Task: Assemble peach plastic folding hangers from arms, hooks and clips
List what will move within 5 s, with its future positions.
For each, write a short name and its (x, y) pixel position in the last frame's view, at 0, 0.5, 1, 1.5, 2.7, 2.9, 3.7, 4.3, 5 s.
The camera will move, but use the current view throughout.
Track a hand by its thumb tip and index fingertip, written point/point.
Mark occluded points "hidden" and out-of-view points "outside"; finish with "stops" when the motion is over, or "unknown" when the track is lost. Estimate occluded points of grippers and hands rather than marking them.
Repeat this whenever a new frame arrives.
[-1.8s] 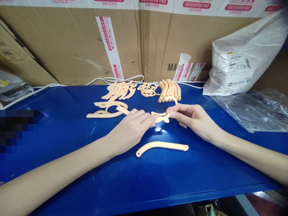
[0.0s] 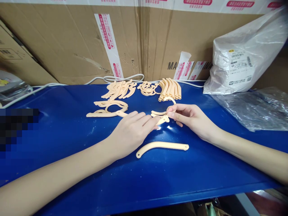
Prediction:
peach plastic hanger hook: (173, 101) (175, 100) (172, 100) (147, 99) (152, 105) (154, 107) (153, 104) (155, 105) (155, 106)
peach curved hanger arm: (144, 122) (144, 122) (140, 122) (129, 139) (127, 137) (128, 137) (131, 139) (130, 139) (129, 143)
peach curved hanger arm: (162, 145) (162, 145) (162, 145) (159, 144) (168, 126) (168, 125) (172, 125) (170, 127) (169, 130)
left hand: (157, 126)/(158, 120) (159, 127)/(158, 120) (153, 125)/(160, 116) (152, 115)/(151, 123) (151, 116)/(157, 119) (152, 117)/(158, 121) (154, 120)/(159, 122) (154, 120)/(161, 118) (156, 124)/(161, 123)
right hand: (168, 115)/(167, 116) (169, 114)/(168, 116) (169, 117)/(162, 112) (163, 148)/(160, 144) (164, 130)/(173, 127) (165, 128)/(176, 126) (168, 130)/(177, 126) (166, 132)/(174, 128) (165, 134)/(172, 131)

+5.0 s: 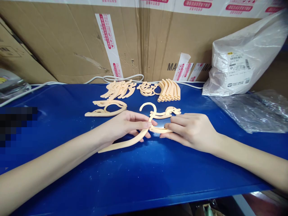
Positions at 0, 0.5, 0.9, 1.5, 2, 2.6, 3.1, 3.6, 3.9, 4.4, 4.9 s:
peach plastic hanger hook: (153, 106) (153, 105) (157, 105) (163, 111) (165, 115) (164, 112) (169, 109) (172, 110) (175, 109) (172, 112) (170, 108)
peach curved hanger arm: (127, 143) (127, 142) (130, 140) (128, 129) (129, 130) (129, 130) (169, 136) (172, 129) (175, 125) (174, 122) (165, 121)
peach curved hanger arm: (166, 131) (167, 131) (168, 130) (171, 125) (170, 121) (169, 110) (171, 100) (172, 103) (174, 101) (172, 108) (172, 105)
small peach hanger clip: (162, 116) (162, 116) (162, 116) (162, 116) (162, 116) (162, 116) (162, 116) (162, 116) (160, 116) (150, 118) (149, 120)
small peach hanger clip: (170, 110) (170, 110) (170, 110) (170, 110) (170, 110) (170, 110) (170, 110) (170, 110) (170, 110) (152, 113) (150, 113)
left hand: (154, 124)/(159, 124) (153, 124)/(159, 123) (153, 124)/(160, 125) (159, 134)/(149, 130) (158, 138)/(157, 129) (159, 138)/(156, 129) (159, 138)/(154, 135) (163, 149)/(164, 119) (161, 146)/(157, 119) (149, 123)/(146, 114) (149, 121)/(152, 119)
right hand: (163, 135)/(170, 131) (163, 137)/(173, 135) (163, 136)/(174, 136) (163, 135)/(173, 124) (162, 139)/(164, 107) (165, 128)/(162, 123) (180, 112)/(174, 114) (185, 110)/(178, 114) (190, 108)/(180, 111) (182, 109)/(176, 113) (167, 123)/(170, 123)

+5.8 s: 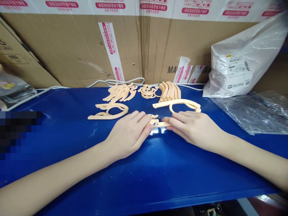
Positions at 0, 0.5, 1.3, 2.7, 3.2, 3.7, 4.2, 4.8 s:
peach plastic hanger hook: (171, 107) (173, 108) (174, 107) (170, 114) (169, 115) (168, 115) (167, 116) (166, 113)
peach curved hanger arm: (166, 124) (165, 126) (165, 129) (166, 132) (166, 132) (166, 133) (163, 139) (163, 136)
peach curved hanger arm: (177, 101) (178, 100) (179, 101) (175, 108) (173, 110) (173, 111) (172, 111) (172, 107)
small peach hanger clip: (153, 122) (153, 123) (154, 124) hidden (150, 134) (150, 136) (145, 122) (145, 122)
left hand: (153, 126)/(150, 126) (151, 125)/(153, 126) (150, 125)/(151, 129) (157, 133)/(142, 135) (155, 134)/(144, 135) (154, 133)/(145, 136) (160, 140)/(148, 140) (156, 134)/(147, 138)
right hand: (168, 128)/(165, 121) (168, 128)/(164, 122) (168, 131)/(163, 125) (168, 136)/(162, 131) (167, 136)/(161, 133) (167, 136)/(161, 134) (166, 141)/(161, 138) (166, 140)/(160, 133)

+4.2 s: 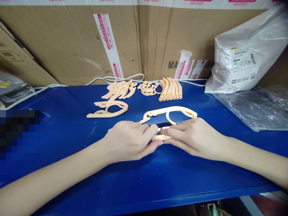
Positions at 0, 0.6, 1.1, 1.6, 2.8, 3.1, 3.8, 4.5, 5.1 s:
peach plastic hanger hook: (168, 114) (167, 110) (165, 110) (165, 106) (166, 103) (166, 103) (167, 101) (161, 110) (156, 117)
peach curved hanger arm: (164, 138) (164, 134) (169, 131) (168, 129) (167, 127) (168, 129) (166, 131) (165, 128) (156, 134)
peach curved hanger arm: (173, 109) (173, 104) (169, 103) (168, 98) (169, 97) (170, 97) (171, 94) (165, 105) (161, 115)
small peach hanger clip: (144, 121) (144, 120) (108, 128) (119, 110) (153, 103) (157, 109) (165, 119) (153, 121) (150, 119)
left hand: (160, 139)/(147, 138) (157, 132)/(147, 136) (156, 131)/(145, 133) (157, 141)/(146, 132) (143, 126)/(150, 126) (152, 134)/(148, 130) (151, 135)/(158, 132) (146, 125)/(155, 120) (137, 115)/(137, 118)
right hand: (167, 140)/(161, 136) (167, 139)/(160, 131) (173, 115)/(170, 116) (176, 110)/(170, 111) (177, 109)/(176, 107) (174, 111)/(177, 108) (175, 108)/(176, 107) (173, 113)/(170, 115) (169, 123)/(158, 123)

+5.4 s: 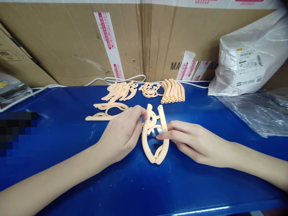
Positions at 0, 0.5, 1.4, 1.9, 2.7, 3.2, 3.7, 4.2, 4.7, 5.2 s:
peach plastic hanger hook: (156, 127) (152, 126) (150, 123) (151, 124) (149, 126) (149, 126) (149, 127) (149, 126) (152, 122) hidden
peach curved hanger arm: (145, 139) (141, 130) (143, 115) (147, 116) (147, 119) (148, 119) (147, 116) (149, 114) (153, 113) (155, 111)
peach curved hanger arm: (165, 133) (160, 138) (152, 133) (152, 133) (149, 133) (148, 133) (149, 138) (151, 140) (153, 136) (154, 130)
small peach hanger clip: hidden hidden (166, 125) (166, 125) (198, 108) (176, 122) (174, 132) (182, 124) (175, 119) (179, 123)
left hand: (142, 120)/(144, 121) (148, 127)/(149, 119) (145, 122)/(147, 117) (147, 124)/(148, 122) (145, 123)/(148, 123) (145, 122)/(144, 124) (143, 120)/(144, 121) (147, 122)/(148, 118) (156, 138)/(152, 139) (157, 133)/(152, 135)
right hand: (177, 141)/(158, 140) (172, 140)/(155, 129) (172, 130)/(165, 122) (170, 128)/(171, 128) (202, 89)/(203, 95) (173, 126)/(172, 128) (173, 138)/(166, 136) (177, 126)/(175, 123) (175, 123)/(172, 124) (173, 127)/(177, 131)

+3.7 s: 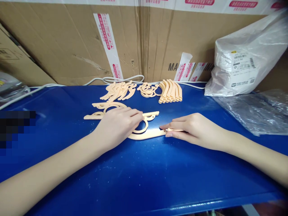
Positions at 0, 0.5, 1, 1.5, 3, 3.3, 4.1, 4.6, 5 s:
peach plastic hanger hook: (146, 125) (146, 124) (149, 120) hidden hidden hidden hidden hidden hidden
peach curved hanger arm: (145, 115) (147, 112) (150, 112) (152, 109) (155, 113) (156, 113) (156, 114) (157, 115) (157, 117)
peach curved hanger arm: (147, 136) (148, 138) (150, 133) (151, 127) (154, 129) (154, 129) (154, 131) stops
small peach hanger clip: (170, 129) (177, 121) (171, 117) (174, 120) (170, 125) (174, 124) (172, 127) (170, 126) (169, 127)
left hand: (141, 119)/(142, 120) (144, 120)/(145, 116) (152, 135)/(149, 136) (154, 130)/(149, 132) (155, 133)/(154, 137) (154, 133)/(161, 127) (155, 135)/(154, 139) (155, 135)/(155, 138) (155, 136)/(153, 141)
right hand: (169, 135)/(163, 133) (173, 124)/(172, 122) (171, 121)/(169, 122) (169, 124)/(173, 129) (168, 130)/(174, 131) (168, 128)/(175, 132) (169, 130)/(175, 130) stops

